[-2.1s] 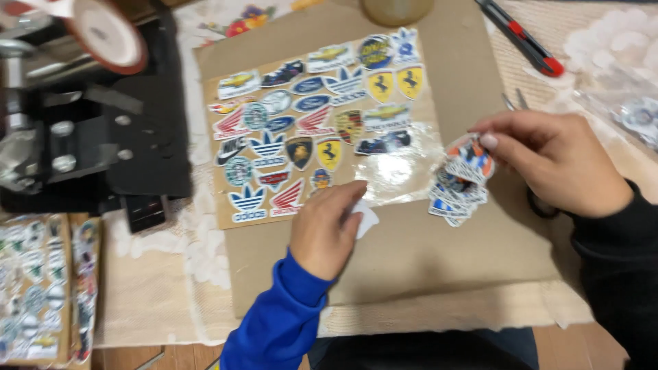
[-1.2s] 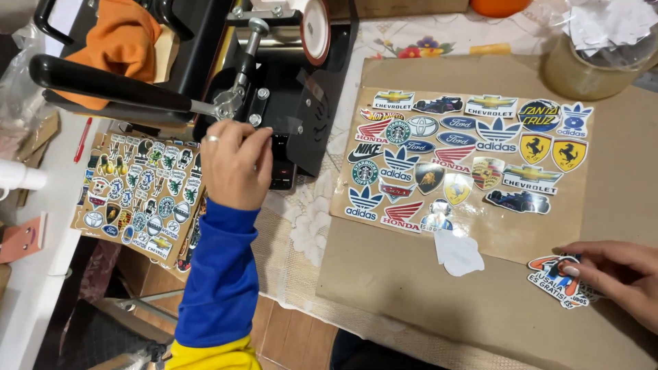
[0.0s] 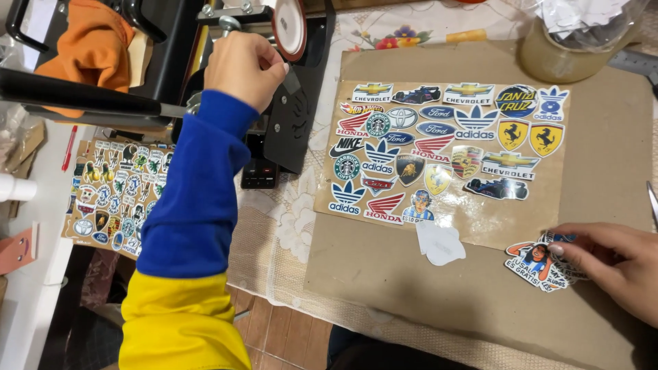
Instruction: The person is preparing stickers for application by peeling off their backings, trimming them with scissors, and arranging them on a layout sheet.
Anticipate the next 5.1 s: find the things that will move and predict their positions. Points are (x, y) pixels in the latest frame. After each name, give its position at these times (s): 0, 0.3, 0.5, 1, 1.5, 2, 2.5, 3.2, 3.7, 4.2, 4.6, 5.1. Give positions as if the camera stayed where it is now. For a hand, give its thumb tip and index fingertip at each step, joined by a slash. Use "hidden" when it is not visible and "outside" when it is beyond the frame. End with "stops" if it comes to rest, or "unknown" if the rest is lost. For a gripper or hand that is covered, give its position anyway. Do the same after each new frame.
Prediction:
black-handled scissors: (654, 208) (654, 208) (654, 208) outside (638, 290) (488, 266) (494, 270) (532, 269) (548, 274) (547, 282) (593, 270) outside
small strip of clear tape: (291, 80) (354, 156) (418, 205) (460, 232) (489, 219) (492, 225) (492, 224) (450, 206) (495, 219) (494, 222) (504, 222) (487, 256)
left hand: (278, 63)/(278, 75) (355, 155)/(354, 151) (413, 204)/(413, 202) (452, 233)/(454, 231) (458, 232)/(464, 225) (469, 228)/(471, 221) (467, 222)/(466, 220) (438, 216)/(441, 209) (492, 223)/(478, 132) (494, 221)/(493, 140) (497, 232)/(484, 153) (479, 259)/(472, 196)
right hand: (560, 248)/(555, 234) (652, 272)/outside outside outside (562, 352)/(591, 317) (468, 334)/(493, 298) (468, 329)/(495, 296) (493, 280)/(528, 265) (567, 273)/(564, 257) (539, 279)/(549, 261) (574, 297)/(593, 253) (514, 302)/(537, 264)

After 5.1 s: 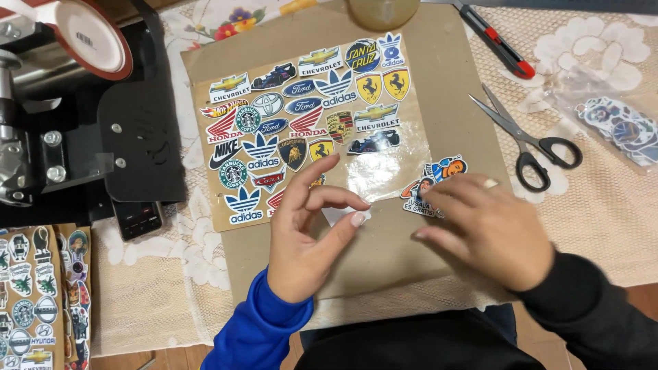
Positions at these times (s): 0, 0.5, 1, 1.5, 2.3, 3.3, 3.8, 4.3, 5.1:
black-handled scissors: (526, 141) (526, 141) (526, 141) (526, 141) (526, 141) (526, 141) (526, 141) (530, 145) (422, 272)
woman sticker reading 'Usala es gratis': (422, 197) (422, 195) (409, 202) (405, 195) (396, 208) (390, 214) stops
small strip of clear tape: (365, 209) (394, 228) (404, 215) (404, 205) hidden hidden hidden hidden hidden
left hand: (359, 215)/(334, 157) (368, 263)/(361, 192) (383, 259)/(368, 188) (391, 265)/(368, 184) (380, 216)/(335, 163) (371, 223)/(363, 200) (365, 210)/(358, 208) (362, 219)/(361, 217) (374, 227)/(384, 226)
right hand: (415, 235)/(423, 194) (447, 200)/(442, 190) (434, 208)/(428, 196) (422, 207)/(426, 197) (414, 214)/(414, 201) (412, 218)/(412, 212) (512, 169)/(503, 144) (543, 165)/(545, 132) (407, 309)/(421, 258)

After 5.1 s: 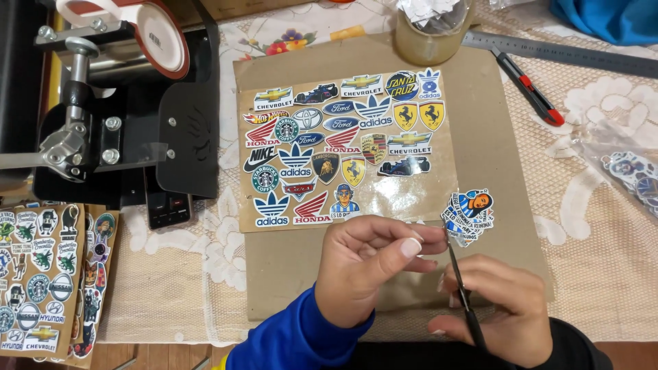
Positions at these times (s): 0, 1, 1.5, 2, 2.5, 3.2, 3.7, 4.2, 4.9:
black-handled scissors: (462, 291) (468, 256) (465, 256) (551, 198) (568, 172) stops
sticker of woman in blue striped shirt: (473, 203) (473, 203) (473, 203) (473, 203) (472, 204) (466, 217) (457, 211) (465, 205) (427, 229)
left hand: (415, 243)/(422, 243) (385, 231)/(376, 209) (410, 231)/(394, 165) (400, 232)/(360, 164) (385, 234)/(345, 171) (419, 289)/(416, 205) (430, 297)/(402, 192) (436, 305)/(406, 194) (429, 234)/(357, 167)
right hand: (430, 330)/(449, 281) (444, 269)/(466, 259) (454, 268)/(467, 259) (542, 234)/(553, 199) (460, 230)/(474, 203) (495, 220)/(485, 233) (489, 220)/(478, 229) (473, 213)/(470, 210) (444, 239)/(439, 236)

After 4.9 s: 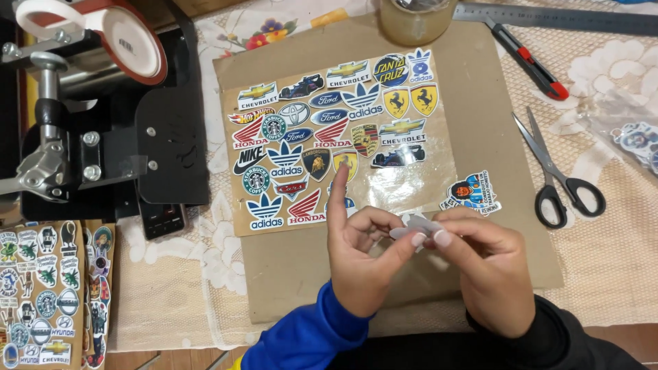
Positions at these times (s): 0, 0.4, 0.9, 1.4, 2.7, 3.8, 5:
left hand: (420, 234)/(342, 166) (371, 245)/(374, 226) (390, 243)/(390, 236) (401, 200)/(405, 188) (386, 248)/(403, 270) (382, 221)/(343, 153) (386, 228)/(388, 211)
right hand: (437, 236)/(433, 233) (430, 233)/(437, 213) (418, 238)/(398, 216) (444, 180)/(432, 151) (431, 213)/(421, 219) (416, 224)/(410, 203) (418, 221)/(416, 195)

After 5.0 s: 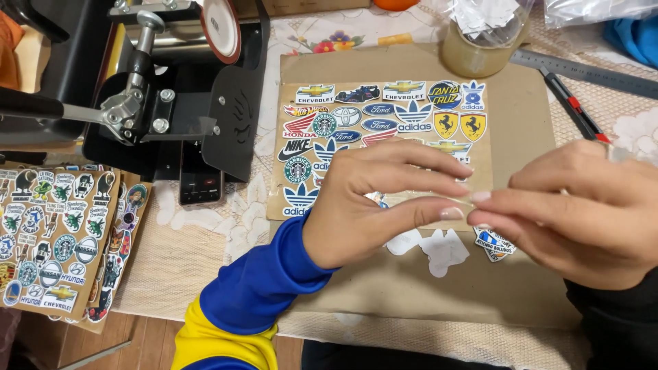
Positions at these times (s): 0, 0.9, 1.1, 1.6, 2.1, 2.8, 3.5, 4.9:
black-handled scissors: hidden (583, 221) (599, 219) (478, 273) (480, 277) (486, 317) (565, 240) (568, 221)
white face-down sticker: (403, 242) (403, 242) (403, 242) hidden hidden hidden (401, 230) (398, 261)
left hand: (457, 210)/(465, 193) (432, 180)/(440, 168) (439, 204)/(453, 202) (448, 235)/(459, 228) (448, 235)/(458, 227) (417, 241)/(412, 173) (402, 246)/(415, 219) (396, 281)/(387, 228)
right hand: (478, 216)/(482, 191) (583, 248)/(597, 214) (586, 248)/(605, 213) (448, 315)/(467, 267) (448, 309)/(470, 271) outside/(454, 320) (556, 270)/(565, 223) (440, 274)/(442, 237)

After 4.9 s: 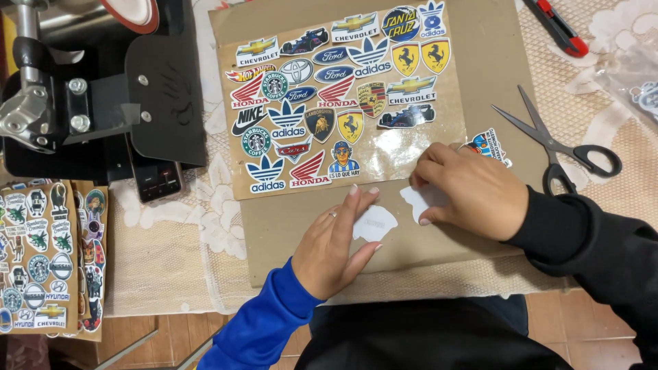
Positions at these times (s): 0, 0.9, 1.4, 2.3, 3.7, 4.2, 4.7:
woman sticker reading 'Usala es gratis': hidden hidden (435, 199) (442, 216) (430, 210) (437, 216) (433, 221)
sticker of woman in blue striped shirt: (419, 202) (431, 214) hidden hidden hidden hidden hidden
left hand: (379, 241)/(356, 192) (388, 228)/(364, 173) (406, 233)/(409, 187) (431, 273)/(439, 236) (391, 245)/(395, 233) (410, 354)/(418, 233) (406, 240)/(376, 224)
right hand: (424, 224)/(421, 187) (435, 236)/(421, 198) (439, 229)/(434, 168) (458, 221)/(466, 183) (461, 233)/(445, 227) (473, 260)/(449, 242) (465, 256)/(441, 242)

